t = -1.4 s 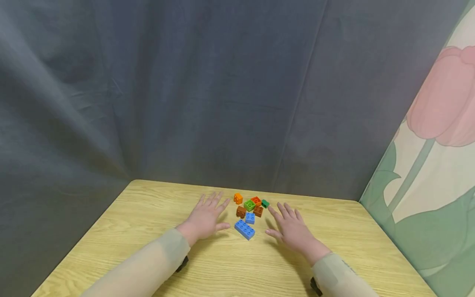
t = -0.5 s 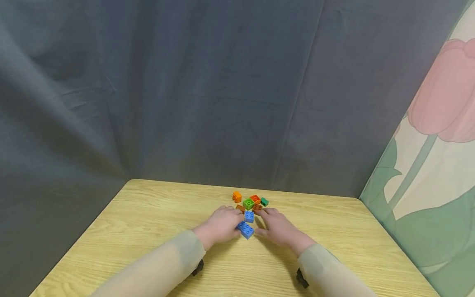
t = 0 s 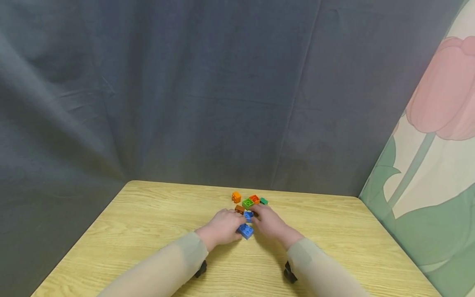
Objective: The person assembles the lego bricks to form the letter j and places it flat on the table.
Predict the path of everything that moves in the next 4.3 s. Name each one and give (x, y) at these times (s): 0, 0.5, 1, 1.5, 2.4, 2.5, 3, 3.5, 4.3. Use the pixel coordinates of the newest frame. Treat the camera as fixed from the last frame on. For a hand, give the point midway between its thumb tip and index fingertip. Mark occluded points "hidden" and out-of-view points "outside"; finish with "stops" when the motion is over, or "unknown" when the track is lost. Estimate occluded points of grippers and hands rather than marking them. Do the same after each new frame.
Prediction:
right hand: (256, 213) (255, 215) (252, 216) (253, 215) (256, 221) stops

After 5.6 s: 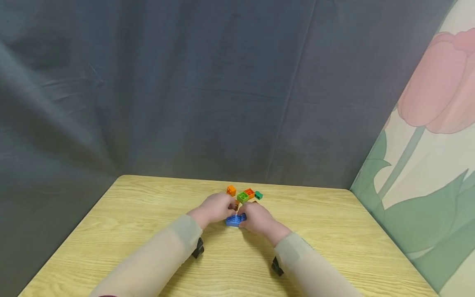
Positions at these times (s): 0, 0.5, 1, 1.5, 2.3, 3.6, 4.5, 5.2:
brown lego brick: (235, 205) (235, 205) (236, 205) (233, 202) (228, 214) (227, 216) (232, 214) (233, 214)
left hand: (241, 213) (241, 205) (241, 207) (241, 201) (236, 208) (234, 209) (243, 221) (243, 221)

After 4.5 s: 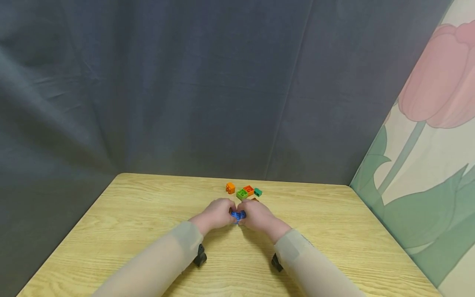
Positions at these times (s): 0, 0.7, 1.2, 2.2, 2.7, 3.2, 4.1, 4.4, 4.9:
brown lego brick: (255, 200) (255, 200) (254, 201) (253, 202) (249, 201) (249, 204) (247, 209) stops
right hand: (243, 219) (244, 220) (247, 206) (259, 203) (254, 202) (252, 205) (251, 210) stops

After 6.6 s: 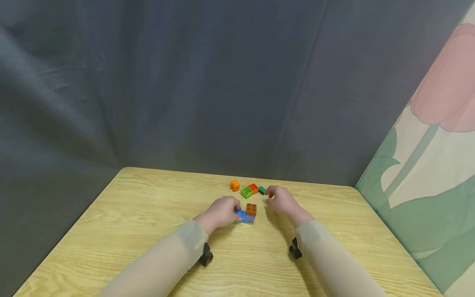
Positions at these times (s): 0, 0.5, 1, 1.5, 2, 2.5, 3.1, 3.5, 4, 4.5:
lime green lego brick: (246, 192) (246, 192) (246, 192) (249, 195) (255, 195) (258, 192) (254, 199) (254, 203) stops
right hand: (272, 198) (260, 193) (252, 194) (253, 198) (258, 197) (261, 192) (257, 199) (257, 203) stops

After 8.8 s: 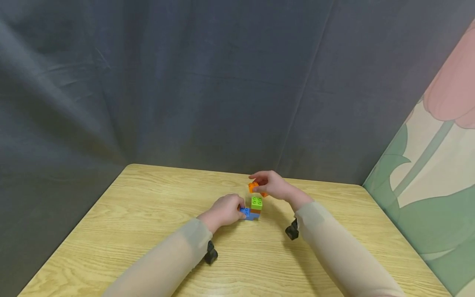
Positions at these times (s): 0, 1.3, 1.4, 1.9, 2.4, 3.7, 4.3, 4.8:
orange lego brick: (254, 187) (258, 196) stops
right hand: (257, 185) (261, 196) (261, 196) (262, 198) (261, 199) (259, 200) (259, 199) (266, 189)

